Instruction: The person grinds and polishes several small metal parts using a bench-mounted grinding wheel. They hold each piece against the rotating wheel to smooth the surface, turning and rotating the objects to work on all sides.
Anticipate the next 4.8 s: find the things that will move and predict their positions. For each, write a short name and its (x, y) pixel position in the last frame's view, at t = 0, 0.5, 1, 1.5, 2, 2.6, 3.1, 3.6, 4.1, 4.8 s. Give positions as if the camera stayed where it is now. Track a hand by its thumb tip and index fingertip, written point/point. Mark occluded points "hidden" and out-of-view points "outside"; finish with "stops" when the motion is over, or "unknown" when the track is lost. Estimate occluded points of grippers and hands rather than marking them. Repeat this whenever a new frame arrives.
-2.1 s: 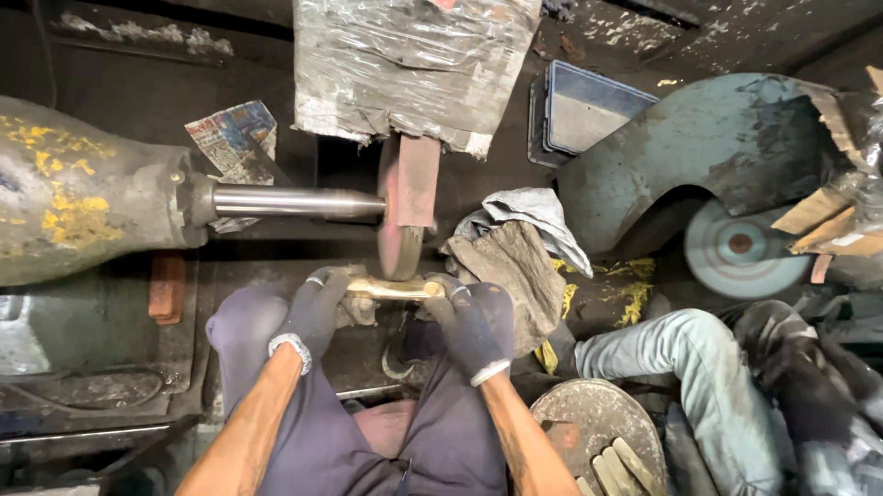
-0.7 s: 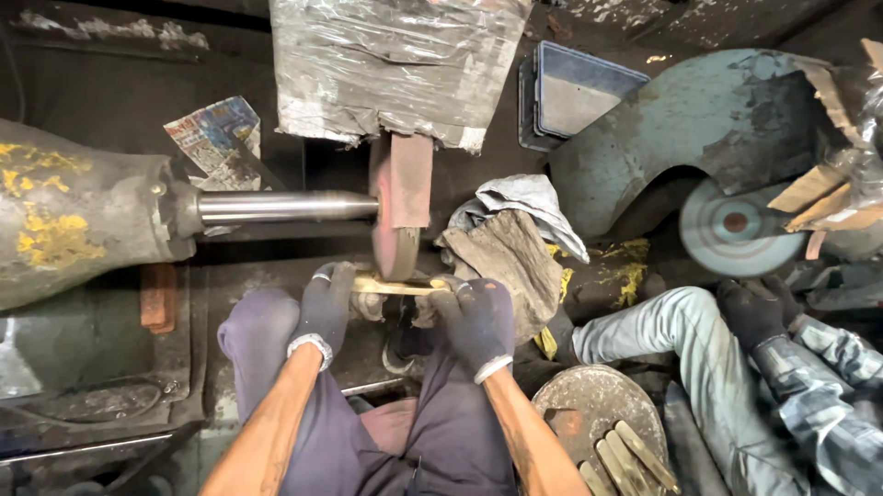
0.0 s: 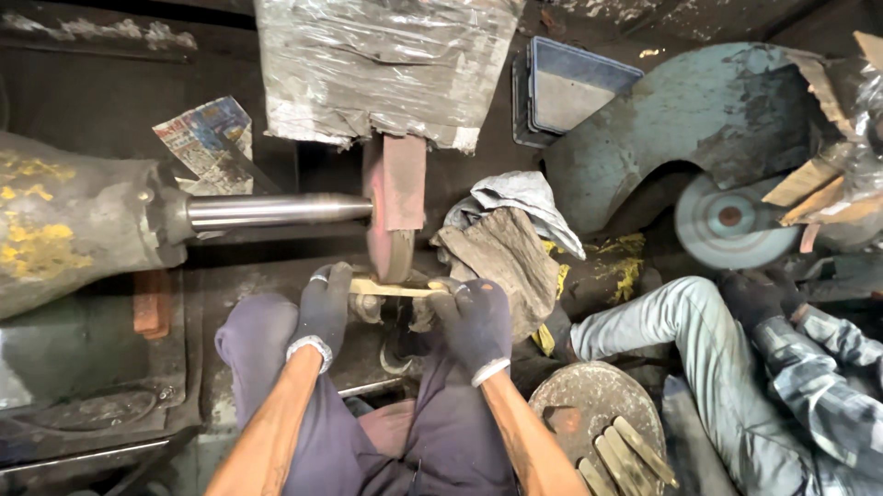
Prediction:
brass lever handle: (392, 289) (376, 284) (387, 285) (379, 302) (443, 365) (387, 359) (347, 300) (363, 292) (356, 293) (353, 296)
left hand: (342, 266)/(345, 267) (329, 262)/(339, 275) (340, 259)/(348, 271) (329, 270)/(354, 280) (435, 314)/(447, 289) (359, 379)/(357, 325) (337, 313)/(327, 287) (352, 294)/(326, 263) (342, 289)/(325, 272) (335, 287)/(307, 276)
right hand: (440, 306)/(436, 297) (426, 304)/(418, 293) (435, 304)/(430, 294) (417, 326)/(410, 317) (444, 442)/(453, 401) (453, 360)/(447, 330) (393, 298)/(381, 288) (403, 292)/(387, 284) (395, 289)/(382, 281) (391, 289)/(377, 290)

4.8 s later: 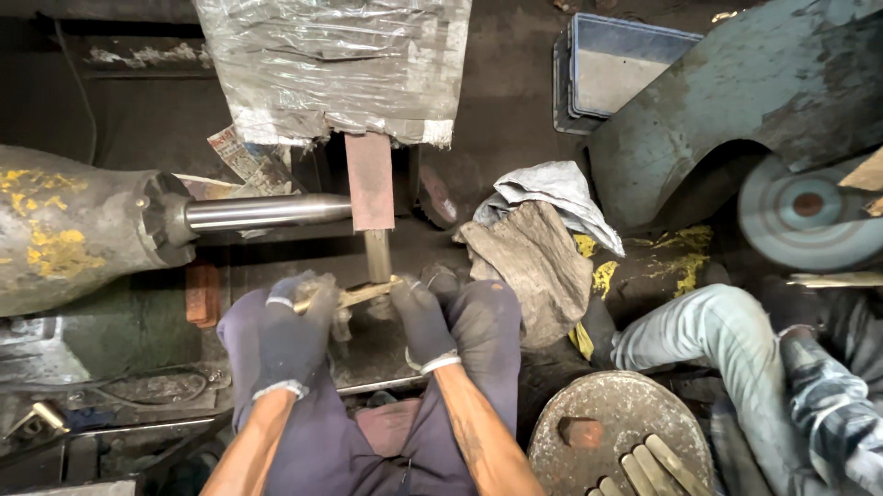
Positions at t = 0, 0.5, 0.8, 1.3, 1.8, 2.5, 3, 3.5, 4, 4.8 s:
brass lever handle: (353, 295) (347, 295) (351, 293) (351, 294) (391, 345) (406, 474) (403, 359) (407, 318) (406, 307) (391, 431)
left hand: (329, 286)/(308, 274) (324, 286)/(302, 282) (331, 286)/(314, 285) (330, 281)/(315, 281) (349, 352)/(345, 340) (384, 387)/(418, 367) (375, 304)/(397, 303) (379, 283)/(390, 286) (376, 277)/(390, 282) (373, 352)/(403, 336)
right hand: (395, 289)/(382, 288) (392, 285)/(382, 293) (396, 285)/(383, 295) (396, 296)/(391, 297) (404, 371)/(390, 373) outside/(378, 474) (390, 393)/(381, 364) (393, 329)/(389, 325) (393, 299)/(374, 307) (381, 472)/(361, 428)

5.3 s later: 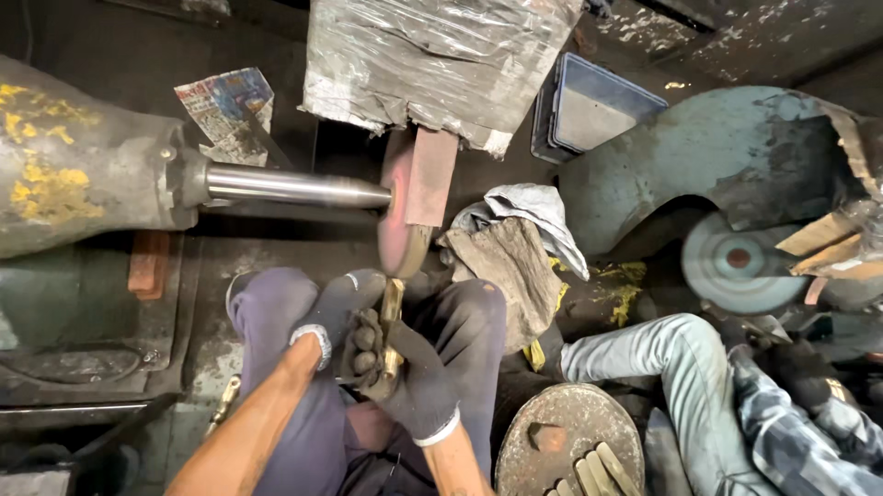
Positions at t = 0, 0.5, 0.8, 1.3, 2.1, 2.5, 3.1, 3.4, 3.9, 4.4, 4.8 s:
brass lever handle: (392, 321) (394, 310) (395, 304) (415, 443) (403, 365) (407, 308) (407, 301) (397, 301) (423, 468) (414, 355) (389, 291)
left hand: (379, 280)/(392, 286) (377, 277)/(386, 272) (371, 268)/(384, 265) (402, 365)/(428, 352) (380, 308)/(403, 303) (379, 276)/(389, 277) (376, 274)/(385, 269) (372, 282)/(385, 284) (406, 393)/(437, 376) (343, 357)/(358, 327) (330, 289)/(346, 289)
right hand: (396, 329)/(373, 319) (401, 307)/(370, 300) (399, 289)/(370, 285) outside/(378, 461) (403, 385)/(378, 361) (408, 302)/(391, 295) (407, 298)/(388, 291) (388, 342)/(379, 323) outside/(392, 485) (446, 377)/(451, 334) (420, 303)/(419, 277)

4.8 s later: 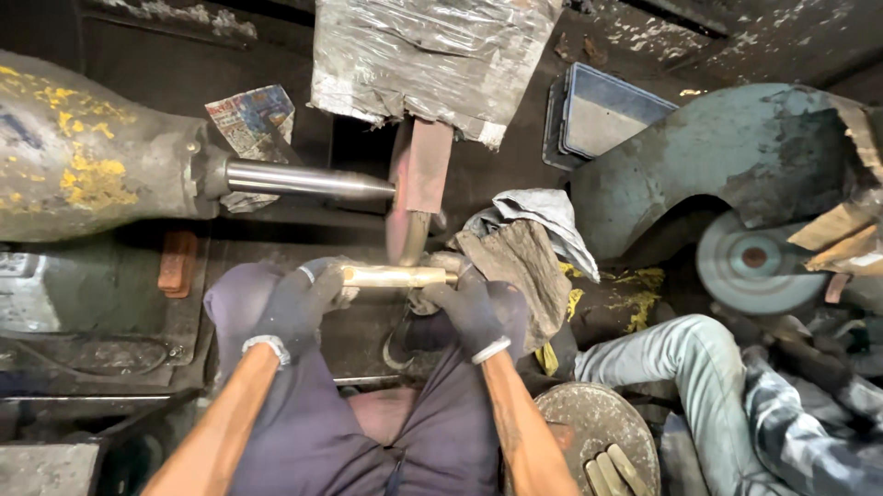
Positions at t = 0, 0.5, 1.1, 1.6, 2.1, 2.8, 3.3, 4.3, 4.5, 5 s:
brass lever handle: (396, 277) (413, 274) (391, 273) (398, 272) (413, 272) (429, 273) (416, 295) (388, 271) (404, 329) (404, 397)
left hand: (340, 274)/(356, 276) (363, 266)/(377, 276) (347, 260)/(364, 276) (353, 262)/(361, 282) (367, 257)/(370, 275) (386, 258)/(390, 276) (356, 286)/(376, 281) (346, 254)/(363, 283) (362, 282)/(387, 286) (355, 331)/(371, 332)
right hand: (426, 288)/(425, 265) (451, 283)/(451, 268) (439, 265)/(435, 259) (447, 263)/(444, 260) (456, 261)/(452, 260) (471, 262)/(465, 262) (450, 309)/(456, 285) (431, 286)/(424, 274) (443, 373)/(429, 356) outside/(379, 432)

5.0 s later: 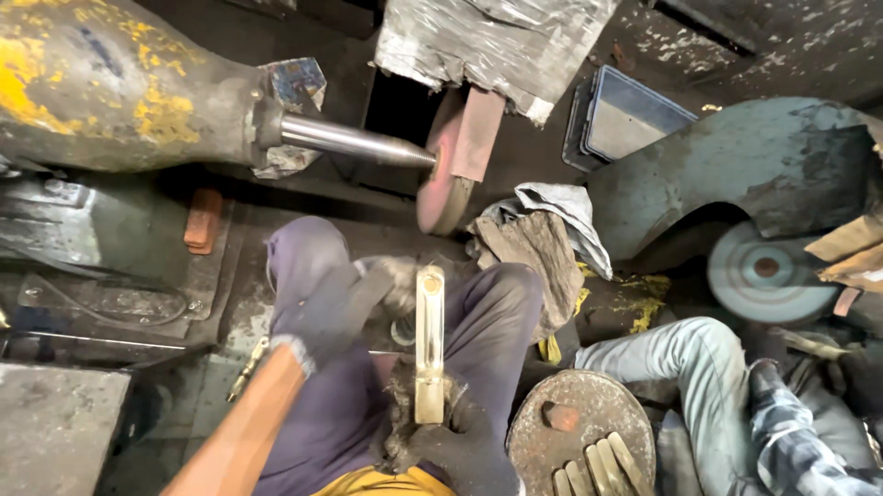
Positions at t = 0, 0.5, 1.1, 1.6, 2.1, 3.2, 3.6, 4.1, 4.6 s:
brass lever handle: (429, 347) (329, 324) outside hidden hidden hidden hidden hidden hidden
brass lever handle: (563, 484) (563, 484) (563, 484) (563, 484) (570, 494) (526, 389) (469, 301) (451, 242) (445, 234)
left hand: (387, 280)/(401, 284) (333, 381)/(330, 359) (56, 404)/(23, 402) (424, 284)/(414, 269) (490, 361)/(479, 350) (442, 373)/(461, 368) (393, 292)/(419, 279) (394, 255)/(408, 249) (396, 254)/(407, 255)
right hand: (412, 442)/(402, 378) (318, 440)/(320, 365) (435, 383)/(439, 340) (571, 462)/(577, 441) outside/(570, 481) (540, 397)/(537, 377) (500, 318)/(505, 298) (476, 242)/(494, 211) (470, 220)/(480, 204)

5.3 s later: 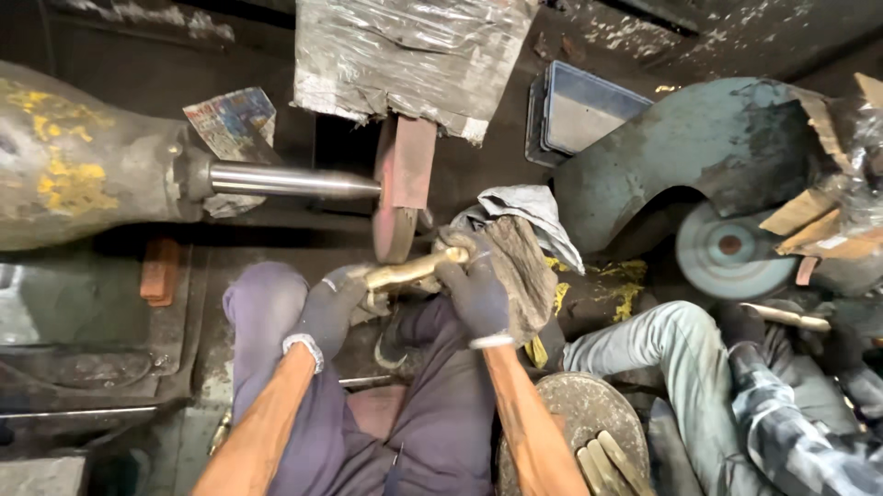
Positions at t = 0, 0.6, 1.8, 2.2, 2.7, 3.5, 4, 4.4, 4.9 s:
brass lever handle: (413, 270) (407, 356) (375, 260) (370, 256) (373, 264) (372, 272) (374, 259) (369, 263) (446, 362)
left hand: (362, 284)/(377, 271) (357, 359)/(368, 312) (354, 232)/(354, 219) (352, 229)/(354, 224) (353, 245)/(351, 224) (344, 268)/(346, 237) (360, 235)/(362, 224) (359, 232)/(358, 242) (439, 354)/(453, 309)
right hand: (442, 270)/(454, 239) (418, 395)/(418, 352) (396, 290)/(394, 289) (392, 285)/(391, 284) (398, 294)/(402, 279) (397, 304)/(400, 279) (396, 295)/(393, 293) (397, 291)/(390, 304) (437, 415)/(451, 371)

